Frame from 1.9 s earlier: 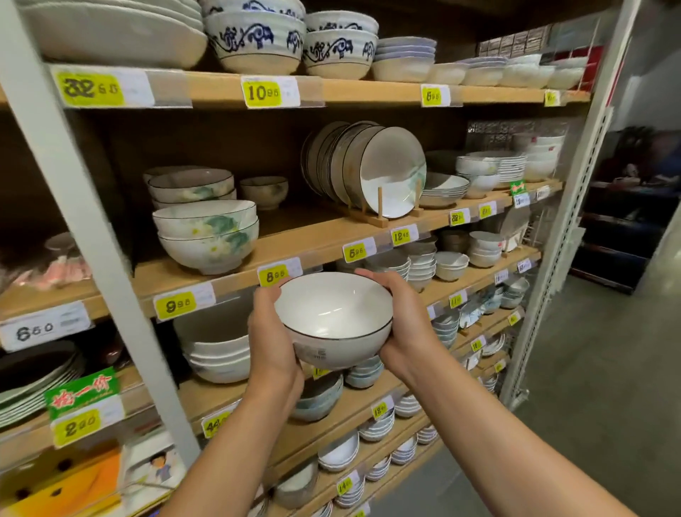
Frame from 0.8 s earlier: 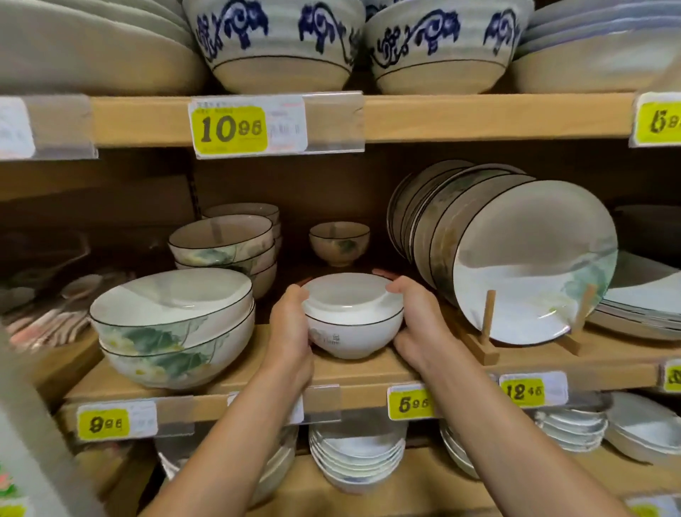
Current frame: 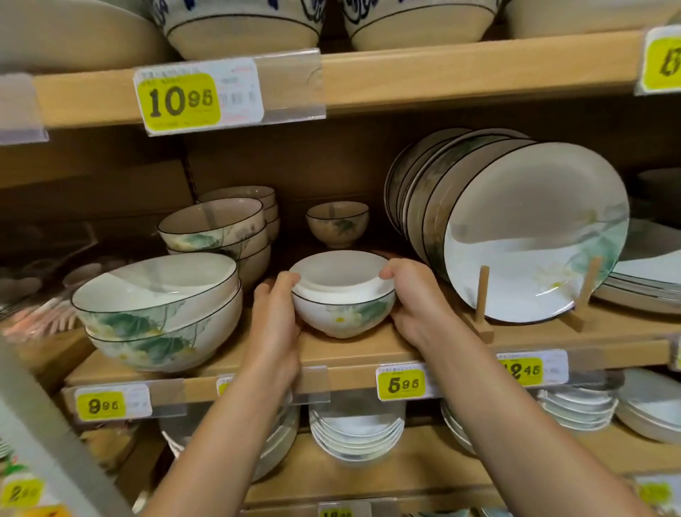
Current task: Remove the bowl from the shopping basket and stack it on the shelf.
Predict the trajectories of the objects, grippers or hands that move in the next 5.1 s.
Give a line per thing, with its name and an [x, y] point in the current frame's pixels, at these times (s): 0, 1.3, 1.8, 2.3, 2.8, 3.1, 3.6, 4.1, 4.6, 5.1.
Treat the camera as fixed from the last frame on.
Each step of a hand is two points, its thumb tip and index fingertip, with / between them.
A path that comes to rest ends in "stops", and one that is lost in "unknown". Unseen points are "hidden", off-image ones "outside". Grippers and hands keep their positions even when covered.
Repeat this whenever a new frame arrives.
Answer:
small white bowl with green lotus pattern: [343, 293] [332, 183] [334, 187] [334, 201] stops
left hand: [300, 282]/[296, 276] [305, 185]/[294, 178] [302, 190]/[294, 185] [304, 196]/[306, 196] [305, 197]/[310, 199] [304, 195]/[312, 198] [305, 193]/[313, 201] [301, 212]/[322, 207] outside unknown
right hand: [378, 282]/[367, 268] [358, 174]/[372, 162] [360, 174]/[373, 171] [359, 185]/[364, 191] [359, 184]/[366, 192] [360, 184]/[376, 188] [363, 185]/[368, 196] [371, 229]/[356, 233] [150, 441]/[99, 475] outside

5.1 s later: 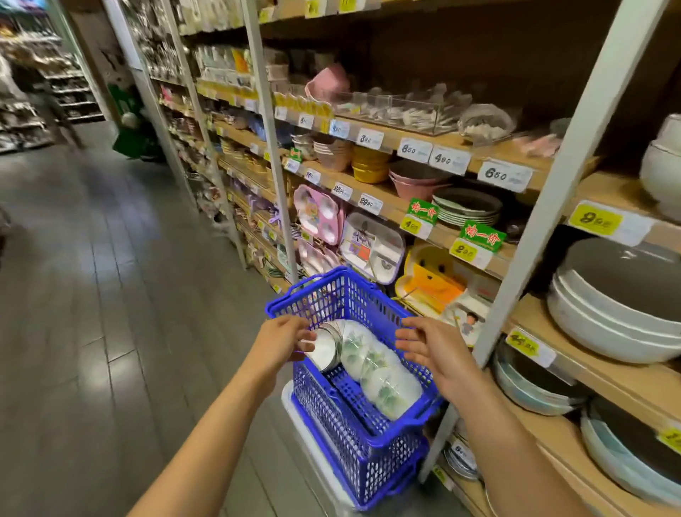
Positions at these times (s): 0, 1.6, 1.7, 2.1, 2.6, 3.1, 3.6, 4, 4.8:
small white bowl with green lotus pattern: [321, 350] [317, 346] [317, 360] [319, 345] [341, 288] [363, 239] [436, 265] [587, 326] outside
left hand: [300, 323]/[311, 325] [309, 345]/[311, 329] [316, 334]/[315, 334] [317, 319]/[320, 319] [333, 271]/[345, 270] [355, 210]/[362, 215] [419, 216]/[429, 219] [552, 240]/[593, 250] outside

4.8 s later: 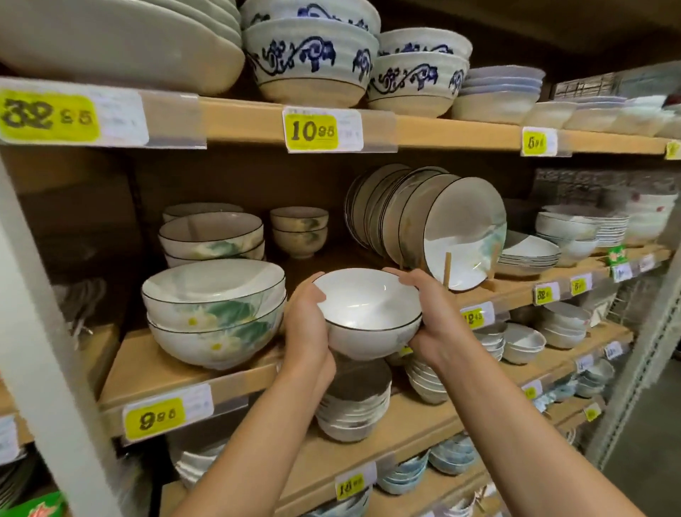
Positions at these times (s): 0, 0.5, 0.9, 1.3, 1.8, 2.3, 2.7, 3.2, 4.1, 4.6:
small white bowl with green lotus pattern: [367, 312] [345, 283] [344, 287] [342, 287] [337, 288] [343, 287] [345, 259] [319, 189] [300, 204] [302, 208]
left hand: [325, 295]/[329, 272] [318, 274]/[321, 264] [324, 274]/[318, 270] [327, 285]/[319, 274] [326, 295]/[322, 273] [314, 269]/[310, 268] [331, 247]/[332, 245] [304, 180]/[287, 177] [284, 197]/[283, 197] [287, 201]/[274, 202]
right hand: [399, 283]/[383, 272] [367, 263]/[356, 256] [362, 265]/[351, 261] [366, 265]/[350, 257] [363, 271]/[348, 262] [371, 275]/[361, 255] [370, 247]/[359, 247] [333, 185]/[342, 180] [314, 193]/[323, 197] [319, 190]/[325, 198]

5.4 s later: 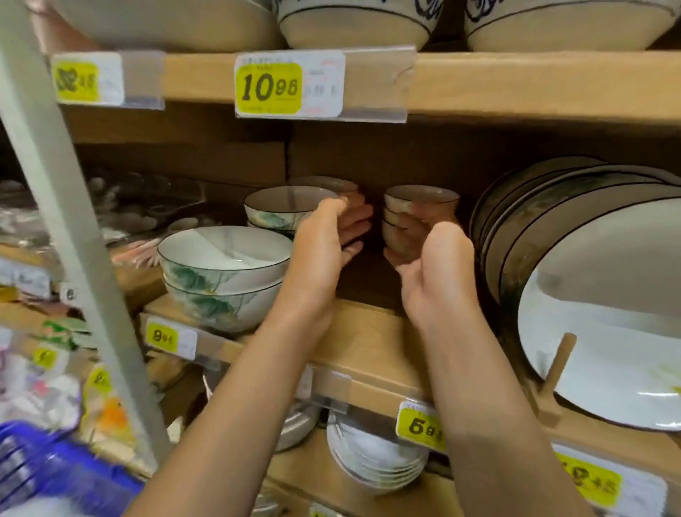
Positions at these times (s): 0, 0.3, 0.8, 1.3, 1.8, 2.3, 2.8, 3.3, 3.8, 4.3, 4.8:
left hand: [340, 201]/[366, 195] [115, 375]/[165, 366] outside outside outside outside outside outside outside outside outside
right hand: [419, 215]/[413, 210] [284, 333]/[256, 328] outside outside outside outside outside outside outside outside outside

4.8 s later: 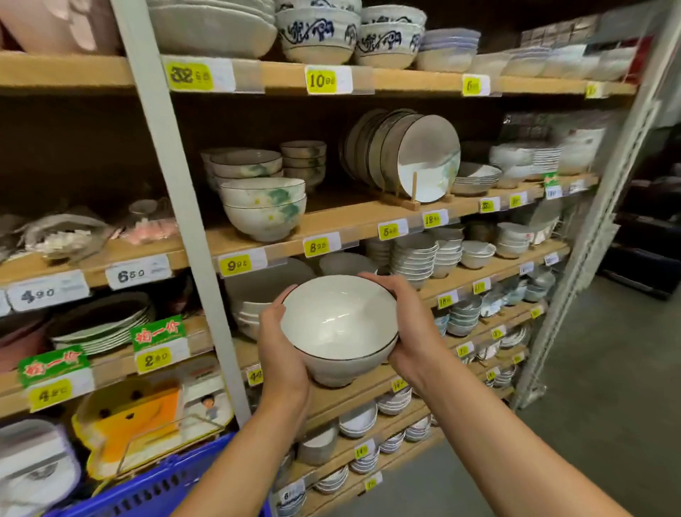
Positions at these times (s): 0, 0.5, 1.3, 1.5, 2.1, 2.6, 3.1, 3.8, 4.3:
small white bowl with green lotus pattern: [339, 328] [376, 243] [344, 211] [335, 213] [320, 217] [322, 217] [320, 203] [291, 127] [289, 136]
left hand: [281, 300]/[304, 280] [342, 220]/[347, 218] [328, 191]/[335, 184] [327, 191]/[333, 187] [335, 196]/[330, 188] [340, 193]/[328, 186] [349, 174]/[324, 175] [290, 106]/[293, 108] [284, 114]/[285, 118]
right hand: [373, 279]/[354, 277] [400, 209]/[385, 208] [369, 184]/[358, 182] [363, 185]/[353, 183] [360, 183]/[349, 176] [363, 189]/[352, 183] [365, 184]/[359, 171] [312, 127]/[318, 115] [303, 137]/[318, 123]

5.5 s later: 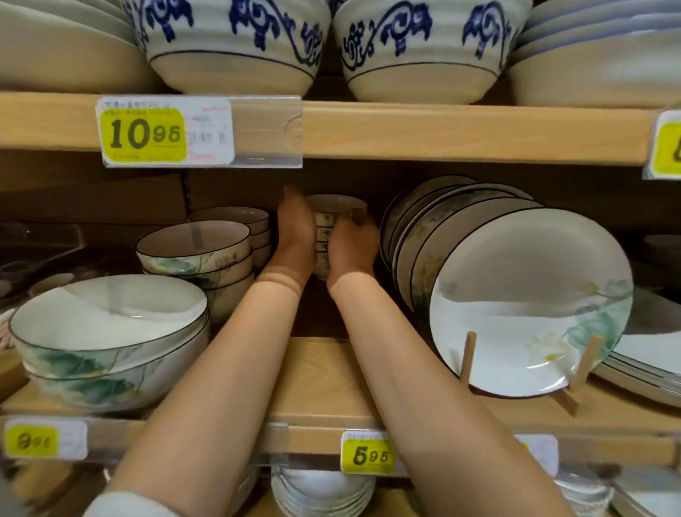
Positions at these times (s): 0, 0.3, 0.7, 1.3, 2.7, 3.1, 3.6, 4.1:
left hand: [295, 186]/[325, 191] [236, 320]/[276, 308] outside unknown
right hand: [340, 215]/[346, 211] [326, 308]/[322, 291] outside outside outside outside outside outside

